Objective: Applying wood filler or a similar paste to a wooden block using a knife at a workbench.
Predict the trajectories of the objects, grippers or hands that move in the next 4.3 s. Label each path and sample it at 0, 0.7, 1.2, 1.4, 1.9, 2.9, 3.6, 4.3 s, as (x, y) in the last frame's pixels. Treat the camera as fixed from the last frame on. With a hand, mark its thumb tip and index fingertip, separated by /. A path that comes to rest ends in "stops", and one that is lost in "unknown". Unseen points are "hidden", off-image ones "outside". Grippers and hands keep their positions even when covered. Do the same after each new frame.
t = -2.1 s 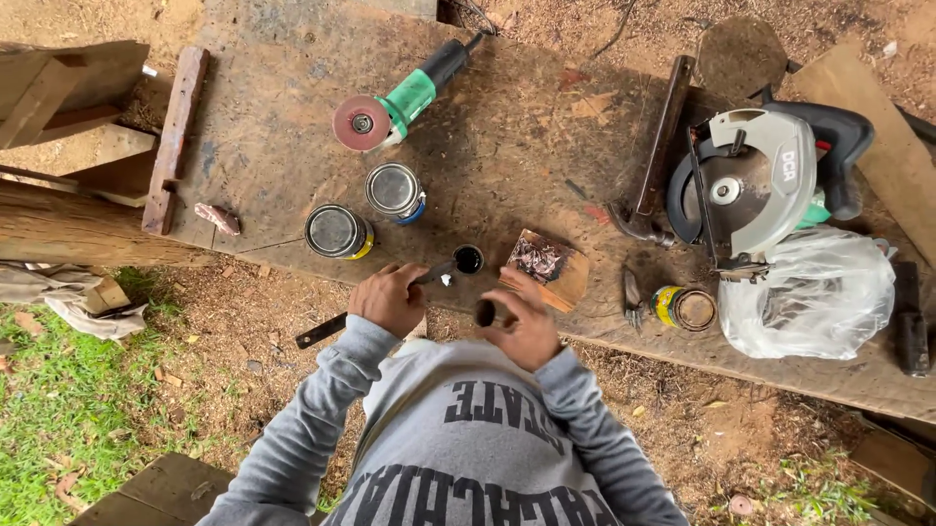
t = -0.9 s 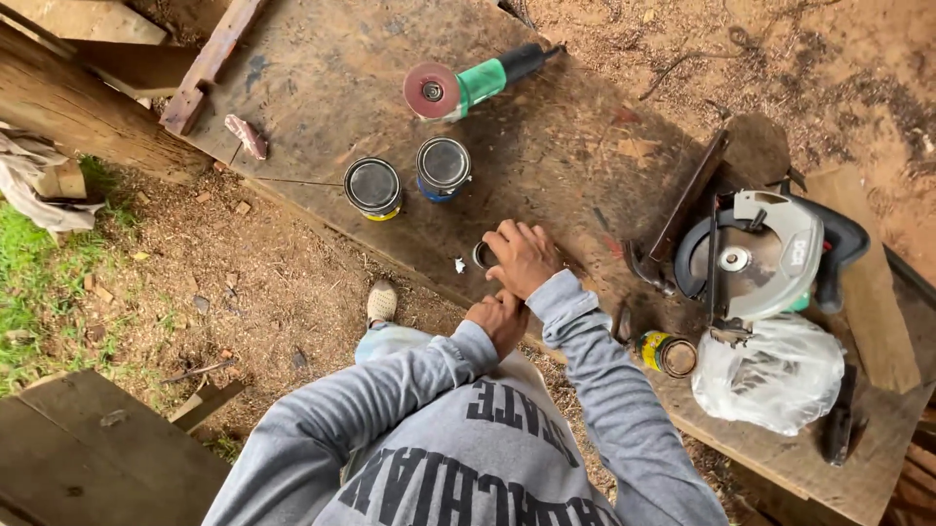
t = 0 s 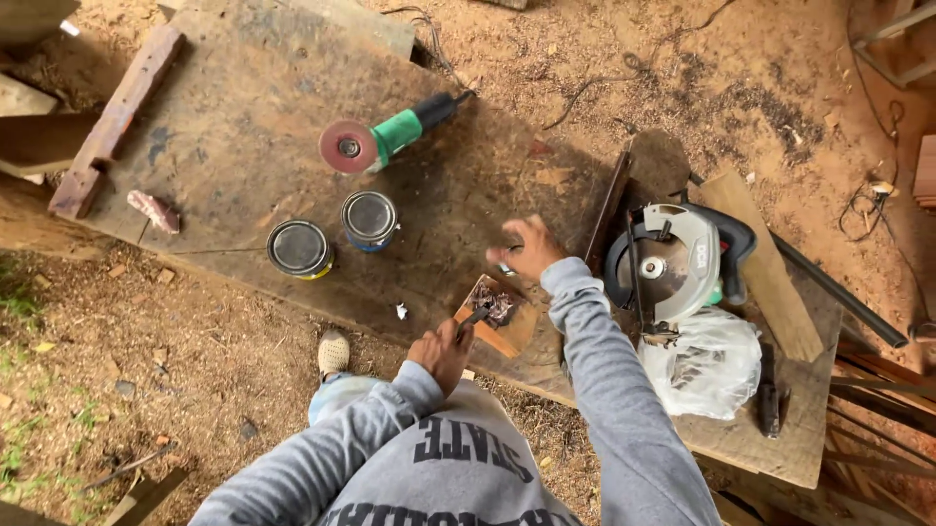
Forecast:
long flat metal knife: (467, 326) (465, 326) (410, 354) (420, 348) (471, 341) (468, 347) (416, 360) (424, 360)
wooden block with dark paste: (497, 316) (497, 316) (505, 326) (503, 325) (499, 348) (492, 350) (505, 355) (506, 352)
left hand: (458, 348)/(465, 326) (458, 353)/(470, 326) (458, 355)/(475, 317) (449, 353)/(468, 318) (460, 354)/(474, 328) (459, 356)/(473, 337) (462, 363)/(489, 327) (463, 365)/(491, 338)
right hand: (491, 269)/(506, 234) (490, 223)/(507, 229) (502, 359)/(549, 318) (501, 361)/(555, 314) (515, 371)/(518, 354) (506, 369)/(520, 377) (521, 372)/(526, 366) (522, 370)/(529, 362)

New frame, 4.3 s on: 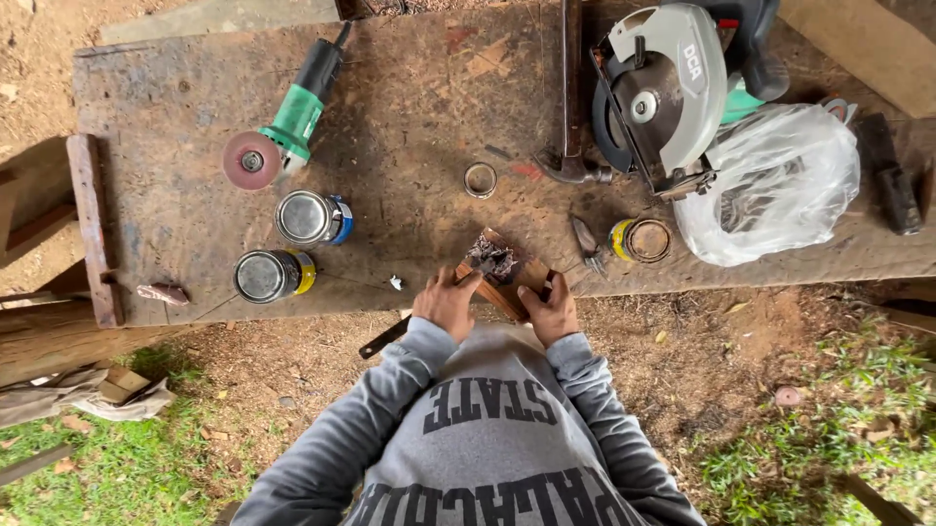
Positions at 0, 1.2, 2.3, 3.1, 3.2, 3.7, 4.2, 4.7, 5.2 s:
long flat metal knife: (414, 320) (423, 314) (409, 291) (423, 322) (417, 315) (425, 304) (415, 305) (432, 303) (438, 309)
left hand: (456, 309)/(476, 270) (466, 311)/(480, 272) (432, 283)/(447, 264) (459, 307)/(473, 280) (451, 297)/(462, 273) (459, 305)/(483, 276) (455, 319)/(478, 282) (466, 311)/(488, 275) (465, 295)/(484, 276)
right hand: (522, 290)/(532, 276) (523, 291)/(535, 278) (540, 277)/(552, 240) stops

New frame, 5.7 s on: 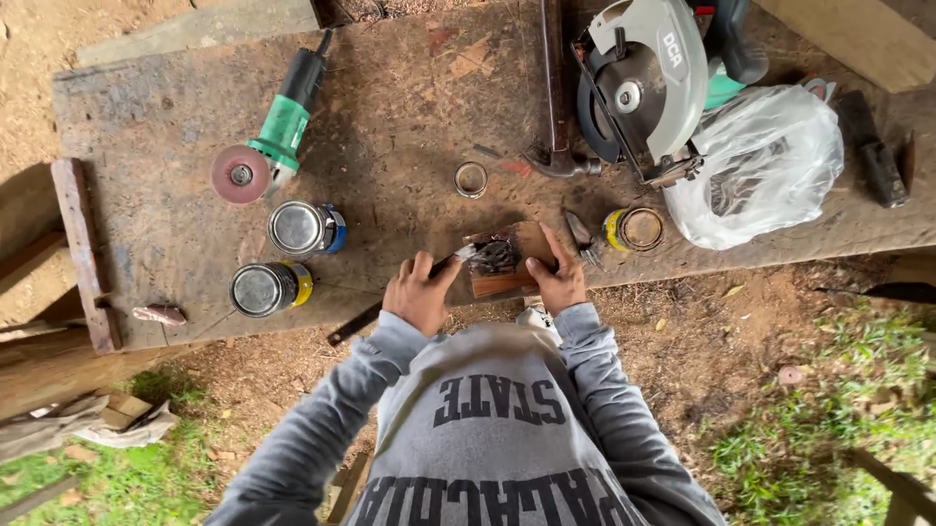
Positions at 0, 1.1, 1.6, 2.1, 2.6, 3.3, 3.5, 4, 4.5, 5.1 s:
long flat metal knife: (402, 294) (425, 261) (413, 265) (407, 269) (433, 302) (406, 300) (409, 301) (424, 302) (407, 314) (423, 297)
left hand: (437, 299)/(459, 260) (455, 260)/(477, 247) (434, 290)/(465, 264) (435, 279)/(467, 261) (448, 290)/(462, 270) (434, 302)/(459, 266) (445, 317)/(467, 275) (449, 285)/(462, 267) (442, 309)/(464, 281) (454, 298)/(473, 267)

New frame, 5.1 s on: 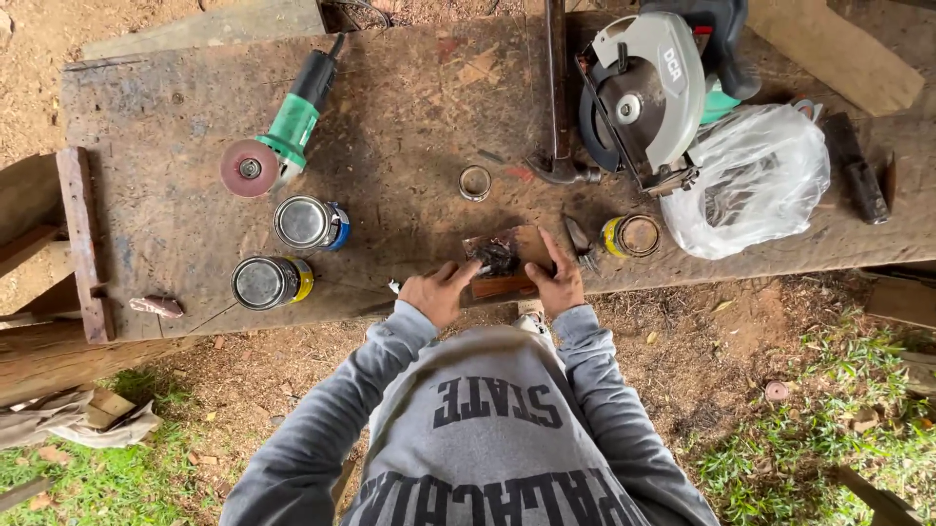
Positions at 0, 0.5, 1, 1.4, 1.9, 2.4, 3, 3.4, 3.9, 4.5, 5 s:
long flat metal knife: (426, 291) (416, 288) (405, 289) (396, 277) (424, 284) (424, 292) (408, 290) (409, 300) (421, 302) (432, 291) (388, 318)
left hand: (456, 293)/(477, 264) (446, 299)/(469, 260) (440, 304)/(463, 275) (429, 288)/(455, 255) (453, 288)/(477, 259) (453, 303)/(477, 269) (431, 300)/(448, 255) (435, 315)/(446, 272) (440, 299)/(459, 271) (449, 301)/(460, 282) (409, 328)/(443, 297)
right hand: (526, 267)/(542, 227) (526, 266)/(539, 225) (524, 264)/(538, 223) (525, 266)/(538, 225) (523, 269)/(535, 226) (523, 267)/(540, 226) (523, 267)/(538, 224) (522, 265)/(538, 224) (521, 264)/(538, 231) (542, 256)/(525, 248) (556, 256)/(534, 246)

